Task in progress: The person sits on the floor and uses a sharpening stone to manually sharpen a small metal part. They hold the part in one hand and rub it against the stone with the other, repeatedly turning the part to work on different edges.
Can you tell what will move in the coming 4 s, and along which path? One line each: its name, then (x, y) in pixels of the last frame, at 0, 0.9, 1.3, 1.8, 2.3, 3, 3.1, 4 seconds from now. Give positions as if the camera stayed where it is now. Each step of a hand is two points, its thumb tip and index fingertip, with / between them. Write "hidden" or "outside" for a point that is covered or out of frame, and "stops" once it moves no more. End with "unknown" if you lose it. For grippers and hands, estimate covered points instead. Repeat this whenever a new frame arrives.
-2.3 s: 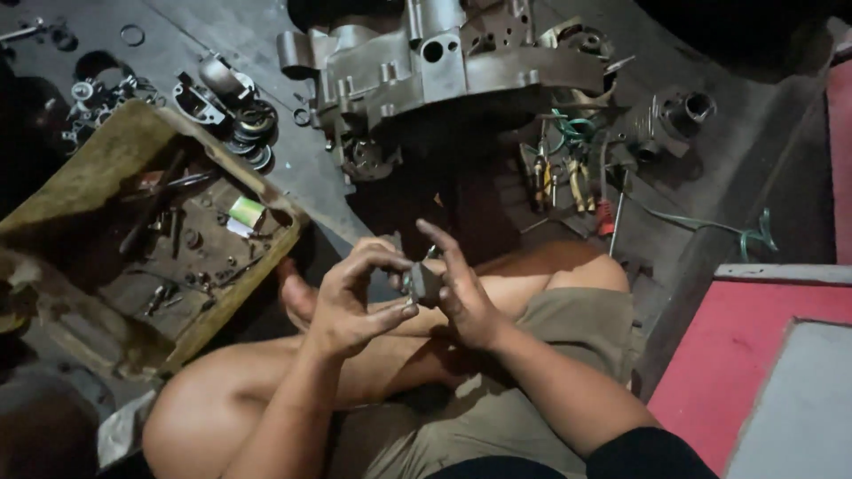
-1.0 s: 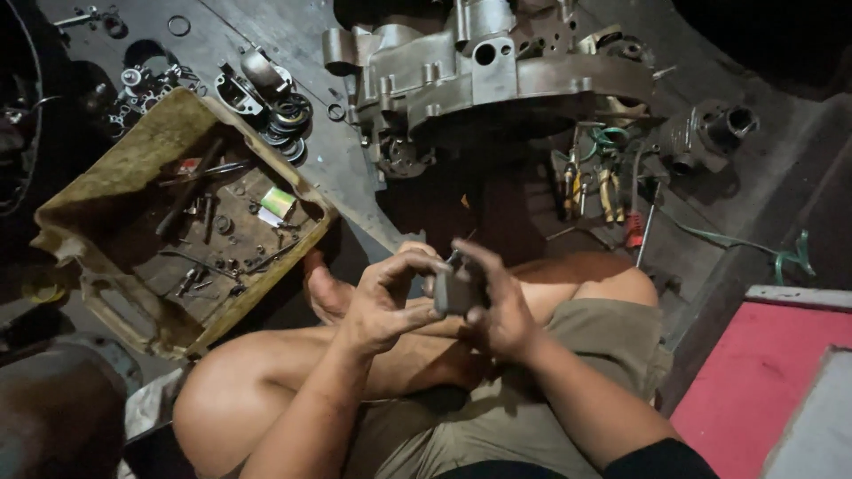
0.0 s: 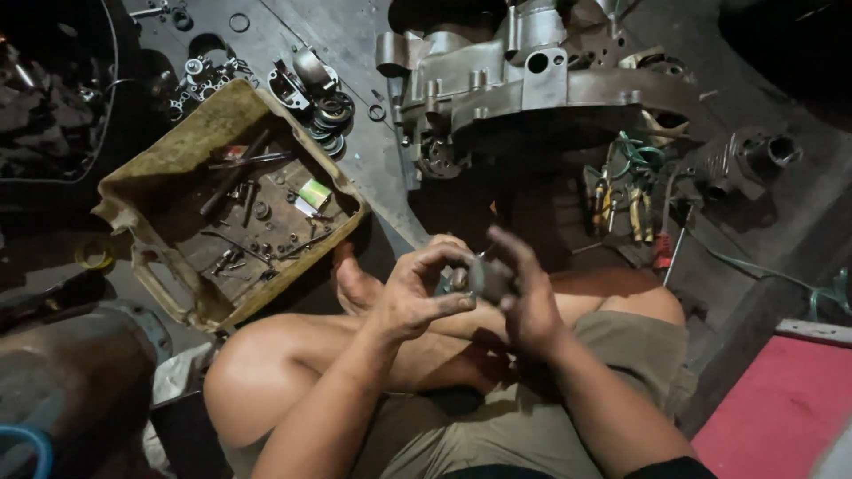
dark grey sharpening stone: (491, 279) (503, 278) (498, 263) (494, 260) (493, 262) (500, 298) (503, 300) (508, 289)
small metal pin: (471, 281) (479, 279) (480, 278) (477, 277) (478, 275) (486, 298) (488, 300) (492, 291)
left hand: (477, 305)/(475, 265) (480, 301)/(478, 267) (481, 298)/(480, 262) (480, 299)/(476, 263) (482, 295)/(479, 262) (490, 318)/(496, 281) (491, 319)/(497, 282) (496, 306)/(495, 270)
right hand: (490, 290)/(502, 224) (524, 315)/(509, 232) (511, 296)/(504, 215) (511, 284)/(503, 213) (508, 298)/(499, 221) (521, 323)/(484, 249) (520, 326)/(485, 250) (525, 326)/(513, 226)

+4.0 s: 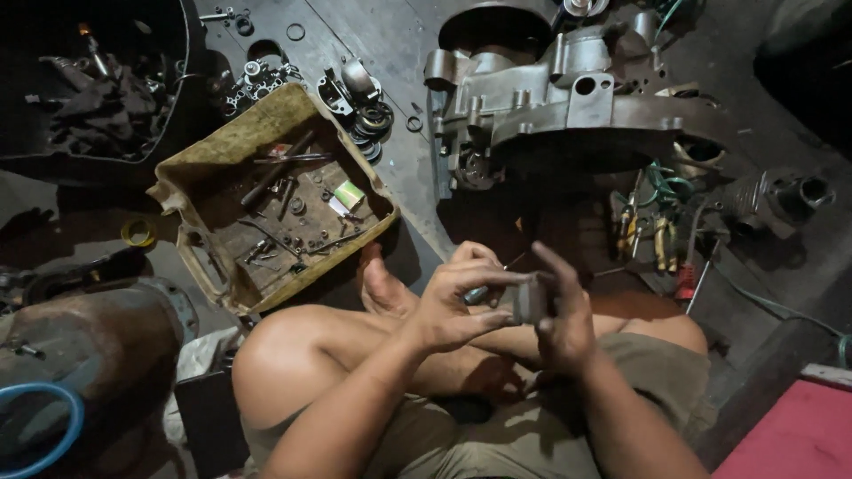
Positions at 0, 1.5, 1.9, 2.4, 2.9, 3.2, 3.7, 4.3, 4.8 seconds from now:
dark grey sharpening stone: (531, 301) (561, 281) (531, 299) (530, 282) (525, 282) (523, 272) (527, 262) (514, 280) (513, 275)
small metal pin: (515, 301) (525, 304) (519, 293) (516, 293) (509, 291) (507, 288) (505, 278) hidden hidden
left hand: (519, 316)/(520, 281) (524, 321)/(525, 288) (516, 312)/(520, 277) (516, 314)/(518, 281) (510, 311)/(508, 281) (509, 306)/(505, 276) (504, 300)/(501, 275) stops
right hand: (547, 337)/(538, 240) (594, 289)/(556, 220) (540, 337)/(510, 246) (545, 307)/(543, 252) (529, 308)/(534, 270) (528, 294)/(532, 264) (528, 289)/(537, 259) (516, 307)/(518, 274) (519, 302)/(525, 268)

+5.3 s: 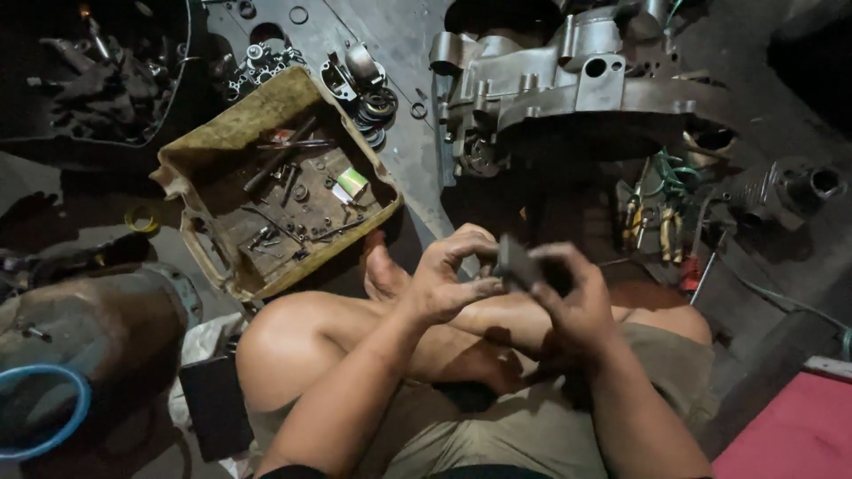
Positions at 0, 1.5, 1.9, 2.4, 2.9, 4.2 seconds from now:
dark grey sharpening stone: (519, 263) (526, 277) (532, 290) (536, 271) (533, 265) (523, 286)
right hand: (526, 287)/(530, 253) (535, 297)/(533, 265) (537, 317)/(536, 278) (541, 300)/(545, 262) (536, 292)/(546, 256) (525, 309)/(532, 268)

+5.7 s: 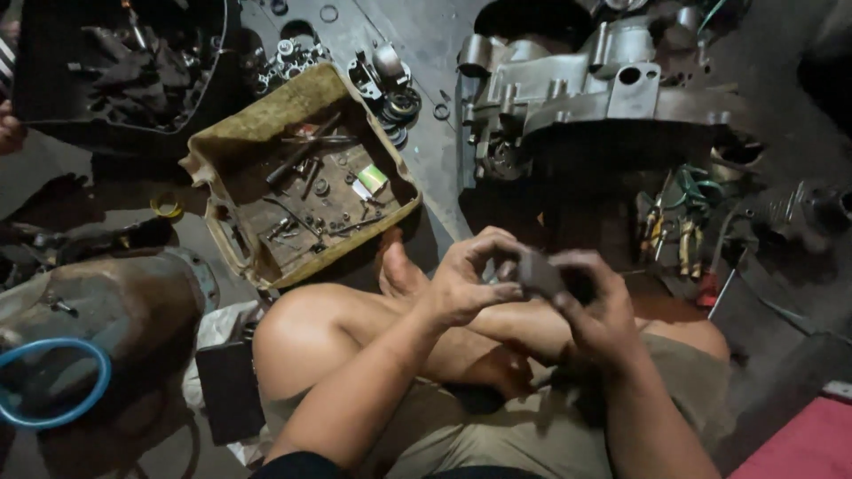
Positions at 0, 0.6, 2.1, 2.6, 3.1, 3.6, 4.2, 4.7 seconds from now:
dark grey sharpening stone: (541, 275) (567, 251) (562, 285) (583, 310) (579, 293) (585, 288) (591, 319) (591, 285)
small metal pin: hidden (532, 271) (532, 273) (562, 318) (559, 317) (566, 315) (560, 308) (550, 298)
left hand: (529, 293)/(526, 258) (532, 295)/(530, 258) (533, 300)/(532, 260) (558, 334)/(564, 300) (554, 335)/(557, 301) (563, 330)/(563, 297) (550, 322)/(555, 288) (548, 319)/(548, 281)
right hand: (547, 297)/(552, 260) (570, 276)/(579, 244) (594, 301)/(553, 270) (594, 264)/(563, 240) (587, 254)/(569, 231) (607, 243)/(581, 217) (611, 279)/(591, 227) (598, 238)/(583, 205)

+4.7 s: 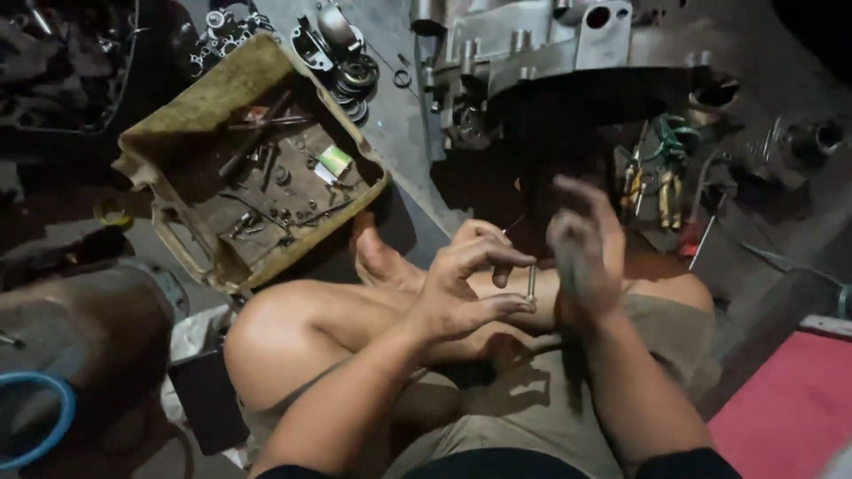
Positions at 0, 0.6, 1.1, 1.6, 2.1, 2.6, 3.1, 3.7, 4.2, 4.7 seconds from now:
dark grey sharpening stone: (572, 263) (564, 295) (566, 290) (580, 231) (577, 236) (571, 236) (576, 233) (546, 249) (545, 260) (542, 279)
small metal pin: (531, 282) (535, 286) (535, 289) (524, 265) (525, 258) (530, 261) (527, 262) (528, 271) (532, 279) (532, 284)
small blue-handled screwdriver: hidden hidden hidden (478, 262) (478, 263) (479, 263) (479, 264) (502, 239) stops
left hand: (529, 304)/(527, 264) (534, 301)/(534, 265) (536, 308)/(533, 271) (526, 286)/(522, 246) (527, 275)/(524, 238) (533, 278)/(528, 240) (527, 286)/(527, 243) (530, 291)/(526, 255) (531, 301)/(530, 263) (533, 305)/(532, 269)
right hand: (578, 214)/(562, 179) (571, 263)/(545, 209) (576, 251)/(546, 202) (582, 204)/(557, 174) (526, 257)/(542, 221) (528, 258)/(537, 223) (549, 265)/(550, 211) (576, 246)/(549, 177) (569, 262)/(548, 184) (566, 280)/(546, 183)

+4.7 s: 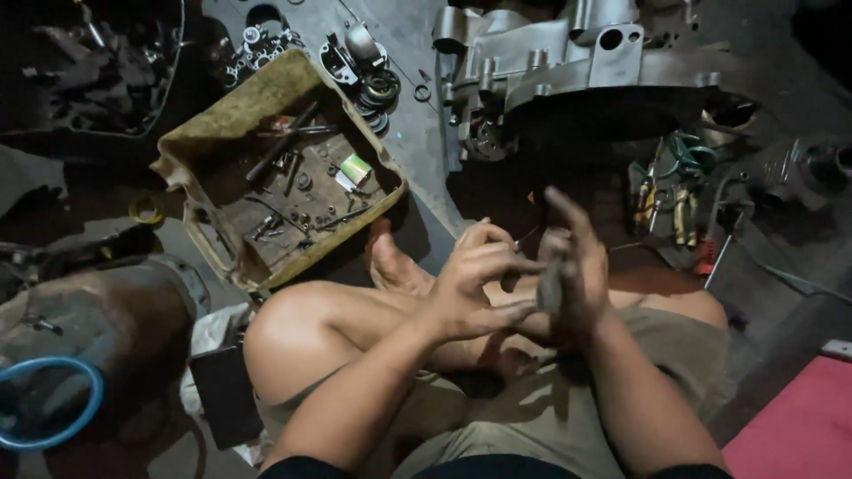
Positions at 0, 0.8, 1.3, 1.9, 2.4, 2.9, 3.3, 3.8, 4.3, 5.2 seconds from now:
dark grey sharpening stone: (550, 282) (549, 282) (550, 297) (547, 287) (547, 300) (578, 236) (561, 247) (578, 247) (550, 284) (558, 315)
small metal pin: (539, 287) (537, 289) (535, 289) (535, 290) (533, 284) (533, 277) (534, 274) (535, 272) (528, 274) (543, 304)
small blue-handled screwdriver: (515, 245) (517, 250) (514, 250) (515, 249) (514, 248) (503, 262) (498, 265) (491, 270) (485, 274) hidden
left hand: (541, 307)/(540, 273) (541, 306)/(537, 274) (537, 305)/(532, 275) (541, 304)/(535, 277) (536, 302)/(528, 272) (535, 296)/(529, 266) (524, 278)/(525, 248) (533, 291)/(532, 257) (527, 296)/(519, 261) (538, 322)/(543, 284)
right hand: (572, 283)/(554, 191) (567, 288)/(549, 198) (563, 301)/(554, 205) (570, 291)/(547, 201) (566, 308)/(551, 209) (592, 228)/(576, 176) (520, 267)/(532, 216) (535, 273)/(542, 212) (604, 305)/(567, 211) (576, 315)/(570, 203)

